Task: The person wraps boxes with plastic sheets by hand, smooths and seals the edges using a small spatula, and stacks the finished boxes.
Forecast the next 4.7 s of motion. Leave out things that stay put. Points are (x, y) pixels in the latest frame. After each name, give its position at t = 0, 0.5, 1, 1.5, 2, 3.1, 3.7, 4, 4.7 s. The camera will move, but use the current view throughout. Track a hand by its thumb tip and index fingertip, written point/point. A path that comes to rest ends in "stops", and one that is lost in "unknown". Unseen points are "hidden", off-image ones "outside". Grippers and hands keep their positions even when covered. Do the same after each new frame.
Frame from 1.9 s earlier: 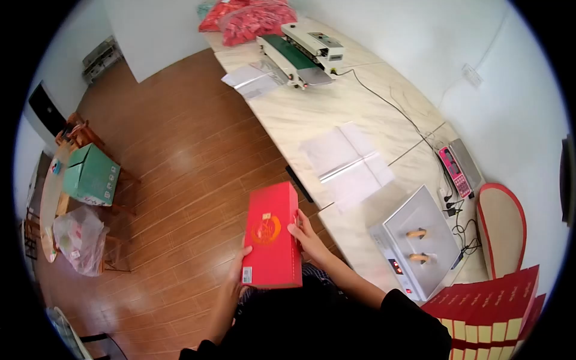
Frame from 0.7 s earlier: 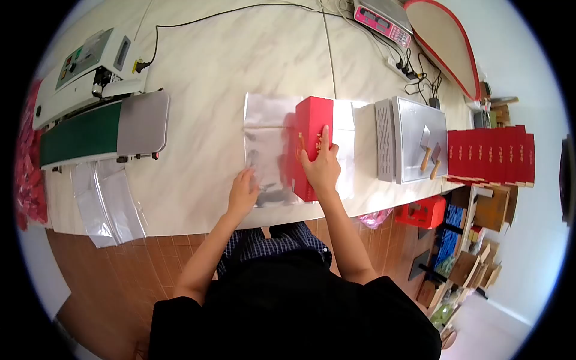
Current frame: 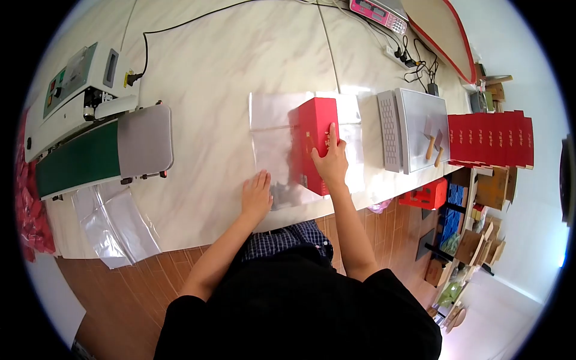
red box with gold lettering: (318, 144) (324, 143) (325, 145) (325, 145) (325, 145) (325, 145) (329, 137) (326, 128) (340, 143)
clear plastic wrapping sheet: (303, 149) (303, 149) (300, 151) (303, 147) (311, 148) (309, 147) (315, 142) (314, 139) (310, 148)
left hand: (270, 196)/(267, 175) (272, 168)/(259, 147) (276, 168)/(282, 148) (290, 160)/(283, 134) (313, 130)/(299, 102) (311, 94)/(298, 84) (328, 143)/(307, 125) (332, 141)/(307, 124) (290, 178)/(283, 158)
right hand: (314, 151)/(335, 123) (305, 162)/(319, 139) (281, 194)/(290, 174) (277, 196)/(295, 171) (332, 191)/(331, 198) (335, 189)/(331, 201) (346, 176)/(352, 181) (331, 156)/(342, 131) (342, 155)/(356, 131)

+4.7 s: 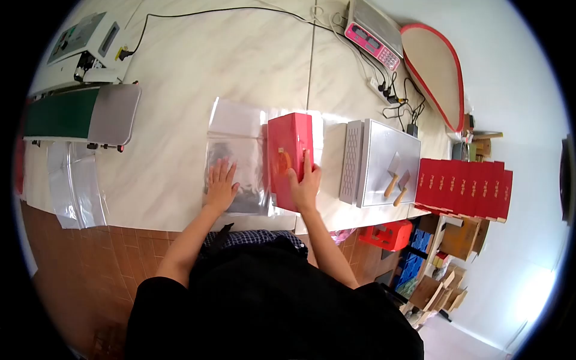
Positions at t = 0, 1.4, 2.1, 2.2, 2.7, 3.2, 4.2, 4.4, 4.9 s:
red box with gold lettering: (291, 160) (283, 194) (287, 180) (285, 182) stops
clear plastic wrapping sheet: (267, 162) (269, 167) (291, 177) (289, 180) (287, 186) stops
left hand: (237, 185)/(234, 164) (258, 122)/(256, 125) (287, 168)/(297, 159) (285, 172)/(295, 162) (280, 191)/(292, 176) (278, 191)/(291, 177) (280, 201)/(291, 186) (273, 202)/(286, 188) (273, 203)/(286, 190)
right hand: (290, 172)/(308, 151) (292, 205)/(279, 194) (291, 192)/(280, 180) (292, 190)/(283, 175) (295, 204)/(293, 192) (326, 183)/(323, 179) (295, 200)/(297, 180) stops

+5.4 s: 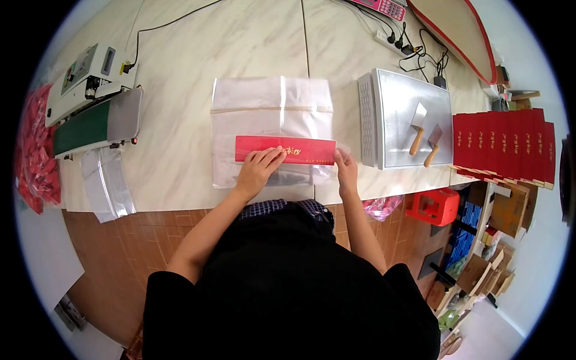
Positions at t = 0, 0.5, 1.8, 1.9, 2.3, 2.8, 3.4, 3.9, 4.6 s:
left hand: (272, 167)/(283, 153) (273, 168)/(285, 153) (277, 166)/(277, 161) (278, 166)/(276, 160) (275, 167)/(274, 161) (277, 167)/(276, 159) (276, 167)/(274, 163) (278, 163)/(276, 160) (243, 155)/(238, 154)
right hand: (335, 151)/(335, 149) (339, 147)/(336, 150) (312, 157)/(312, 142) (302, 161)/(295, 140) (301, 167)/(288, 150) (348, 192)/(357, 177) (345, 189)/(347, 188) (296, 172)/(302, 163) (296, 159)/(300, 157)

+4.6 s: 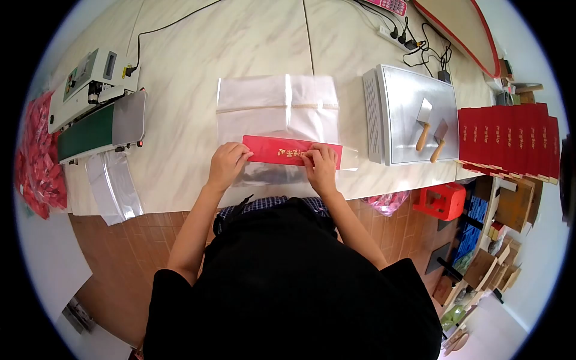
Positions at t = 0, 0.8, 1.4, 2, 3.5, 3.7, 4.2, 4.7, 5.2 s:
left hand: (250, 155)/(245, 154) (249, 154)/(245, 152) (248, 150)/(245, 145) (249, 148)/(245, 145) (245, 144)/(244, 141) (215, 131)/(212, 129) (251, 143)/(251, 128) (241, 143)/(237, 139) (236, 139)/(236, 143)
right hand: (304, 157)/(308, 155) (331, 160)/(335, 157) (331, 156)/(334, 155) (330, 155)/(333, 153) (273, 163)/(265, 142) (271, 162)/(266, 141) (272, 163)/(267, 141) (270, 163)/(272, 142) (269, 163)/(272, 141)

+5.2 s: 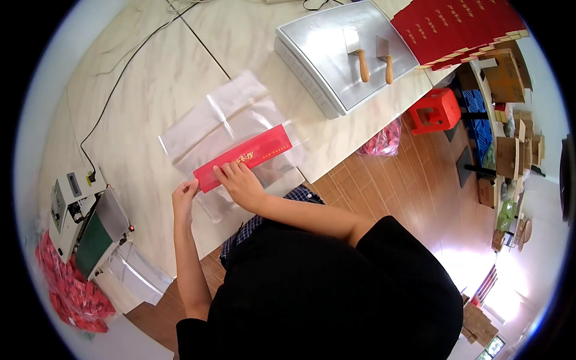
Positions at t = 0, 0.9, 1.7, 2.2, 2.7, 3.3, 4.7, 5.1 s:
left hand: (195, 180)/(198, 182) (189, 184)/(183, 178) (212, 183)/(205, 176) (211, 184)/(207, 183) (209, 180)/(201, 179) stops
right hand: (228, 184)/(218, 165) (230, 179)/(215, 167) (233, 172)/(217, 160) (232, 173)/(227, 169) (228, 172)/(226, 169) (226, 169)/(224, 165) (275, 146)/(277, 145) (275, 147)/(275, 144)

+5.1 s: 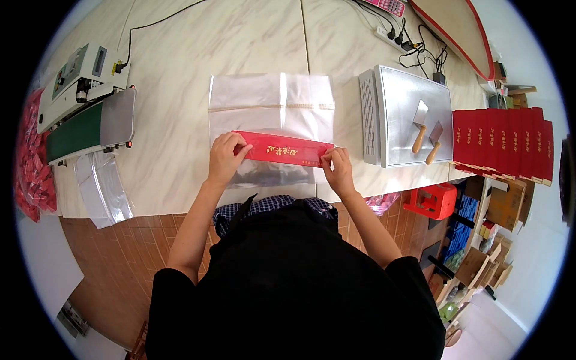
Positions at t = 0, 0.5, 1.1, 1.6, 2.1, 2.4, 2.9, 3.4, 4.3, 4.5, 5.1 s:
metal spatula with wooden handle: (421, 126) (421, 126) (421, 126) (421, 126) (420, 126) (374, 120) (301, 159) (307, 128) (310, 162) (318, 161) (339, 158)
left hand: (249, 146)/(242, 145) (249, 145)/(242, 145) (245, 142)/(241, 135) (254, 145)/(253, 132) stops
right hand: (323, 159)/(327, 158) (324, 159)/(324, 154) (264, 160)/(258, 143) (329, 130)/(332, 122) (417, 129)/(419, 136) (380, 131)/(377, 131) (315, 165)/(312, 157) (320, 132)/(318, 126) (309, 174)/(317, 178) (315, 173)/(324, 177) (336, 169)/(344, 174)

